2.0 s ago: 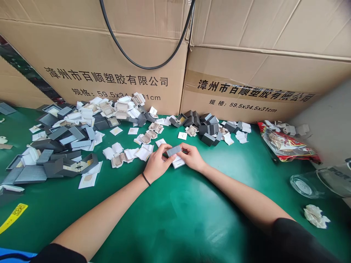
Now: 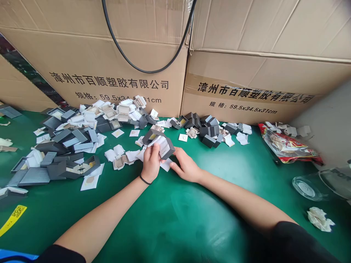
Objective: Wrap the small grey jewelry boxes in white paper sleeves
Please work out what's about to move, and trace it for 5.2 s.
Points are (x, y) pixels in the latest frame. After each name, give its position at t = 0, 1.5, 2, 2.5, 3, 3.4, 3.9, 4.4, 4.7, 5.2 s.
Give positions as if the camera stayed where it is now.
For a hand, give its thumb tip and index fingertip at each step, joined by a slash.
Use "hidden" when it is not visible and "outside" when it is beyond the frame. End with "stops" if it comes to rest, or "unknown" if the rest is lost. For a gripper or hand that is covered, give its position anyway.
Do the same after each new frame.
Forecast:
small grey jewelry box: (160, 145) hidden (164, 148) (172, 154) (175, 157) (174, 156) (175, 157) (176, 157) (175, 157) (173, 162)
right hand: (172, 163)/(169, 156) (171, 164)/(165, 157) (175, 160)/(175, 157) (174, 158)/(175, 156) (183, 150)/(181, 150) (182, 152)/(178, 148) (182, 150)/(179, 150) (181, 150)/(179, 149) (180, 151)/(178, 151) (177, 154)/(177, 150)

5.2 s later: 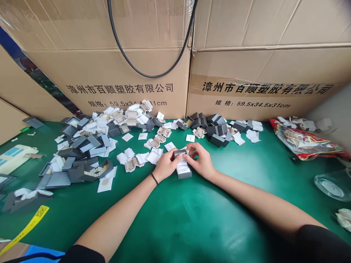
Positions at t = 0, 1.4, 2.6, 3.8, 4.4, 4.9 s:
small grey jewelry box: (182, 163) (185, 158) (183, 156) (206, 125) (196, 122) (196, 122)
white square card insert: (190, 138) (190, 138) (190, 138) (190, 138) (180, 155) (178, 154)
left hand: (182, 155)/(181, 158) (184, 158)/(192, 148) (187, 163)/(194, 154) (212, 134)/(223, 125) (157, 149)/(152, 141) (143, 141)/(136, 132)
right hand: (185, 155)/(185, 150) (185, 157)/(189, 165) (187, 158)/(185, 146) (211, 135)/(213, 124) (179, 159)/(176, 152) (181, 158)/(176, 156)

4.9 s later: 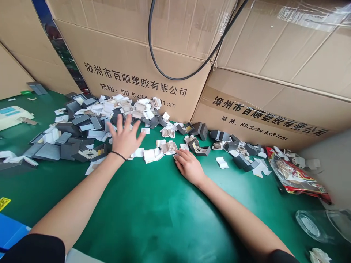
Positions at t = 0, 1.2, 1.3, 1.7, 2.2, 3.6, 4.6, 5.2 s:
small grey jewelry box: hidden (132, 128) (132, 128) (134, 128) (134, 123) (172, 155) (178, 157) (176, 156)
white square card insert: (176, 156) (179, 159) (179, 158) (179, 158) (181, 157) (191, 156) (191, 157) (186, 160)
left hand: (145, 135)/(141, 125) (134, 133)/(133, 121) (135, 134)/(133, 122) (134, 130)/(134, 125) (137, 132)/(137, 123) (166, 149)/(167, 152) (177, 156)/(180, 150) (174, 151)/(174, 146)
right hand: (177, 161)/(174, 158) (179, 163)/(174, 158) (178, 163)/(174, 158) (179, 160)/(176, 159) (184, 157)/(179, 154) (190, 155)/(186, 155) (187, 157)/(185, 158) (183, 160)/(182, 160)

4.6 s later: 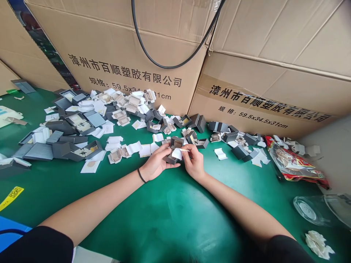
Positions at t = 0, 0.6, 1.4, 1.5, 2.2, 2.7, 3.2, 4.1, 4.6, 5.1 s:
small grey jewelry box: (174, 151) (173, 150) (173, 154) (173, 154) (169, 153) (167, 152) (168, 152) (169, 153) stops
white square card insert: (184, 150) (180, 154) (175, 154) (173, 156) (170, 155) hidden hidden hidden hidden hidden
left hand: (173, 150)/(176, 144) (169, 145)/(170, 140) (176, 157)/(177, 144) (174, 157)/(176, 143) (170, 157)/(171, 143) (170, 151)/(170, 142) (169, 146)/(171, 144) (172, 153)/(173, 143) (170, 157)/(173, 144) (171, 157)/(174, 144)
right hand: (184, 151)/(182, 151) (179, 154)/(178, 154) (178, 156)/(176, 156) (177, 157)/(174, 157) (178, 157)/(172, 156) (169, 167)/(167, 159) (169, 168)/(166, 160) (171, 161)/(167, 151) (171, 162)/(168, 154) (171, 163)/(167, 154)

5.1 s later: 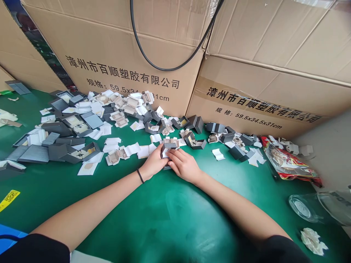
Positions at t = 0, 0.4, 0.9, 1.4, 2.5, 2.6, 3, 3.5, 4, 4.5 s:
small grey jewelry box: (169, 154) (168, 154) (156, 147) (159, 149) (162, 155) (167, 156) (165, 155) (168, 156) (170, 156) (171, 157)
white square card insert: (182, 142) (182, 142) hidden hidden (179, 149) (179, 149) (183, 148) (172, 156) (175, 150) (173, 153)
left hand: (170, 158)/(173, 145) (170, 150)/(173, 143) (158, 141)/(159, 138) (163, 144)/(163, 140) (166, 148)/(168, 145) (169, 150)/(171, 146) (170, 149)/(171, 143) (171, 150)/(173, 146) (170, 151)/(174, 144) (171, 151)/(176, 147)
right hand: (169, 163)/(166, 155) (171, 161)/(168, 154) (174, 156)/(171, 144) (177, 152)/(174, 146) (183, 150)/(177, 146) (182, 150)/(177, 148) (183, 149)/(182, 149) (177, 158)/(174, 156) (182, 152)/(179, 151) (178, 154)/(174, 153)

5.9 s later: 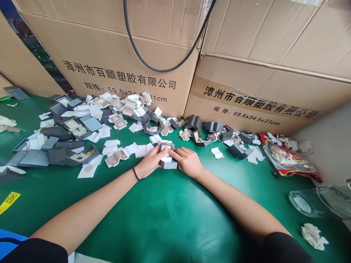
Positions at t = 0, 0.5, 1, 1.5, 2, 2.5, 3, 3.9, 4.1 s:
small grey jewelry box: (167, 156) (160, 154) (159, 155) (159, 158) (162, 160) (160, 157) (156, 155) stops
white folded paper sleeve: (170, 147) (170, 147) (172, 150) (171, 149) (177, 150) (178, 147) (170, 149) stops
left hand: (169, 149)/(171, 145) (165, 145)/(170, 145) (160, 144)/(167, 145) (162, 145)/(170, 143) (165, 149)/(171, 147) (163, 146)/(168, 146) (158, 144)/(162, 144) stops
right hand: (175, 158)/(167, 150) (176, 152)/(172, 141) (170, 160)/(173, 154) (174, 155)/(173, 153) (185, 143)/(183, 154) (189, 140)/(184, 147) (175, 153)/(173, 144) (172, 160)/(170, 148) (172, 161)/(169, 148)

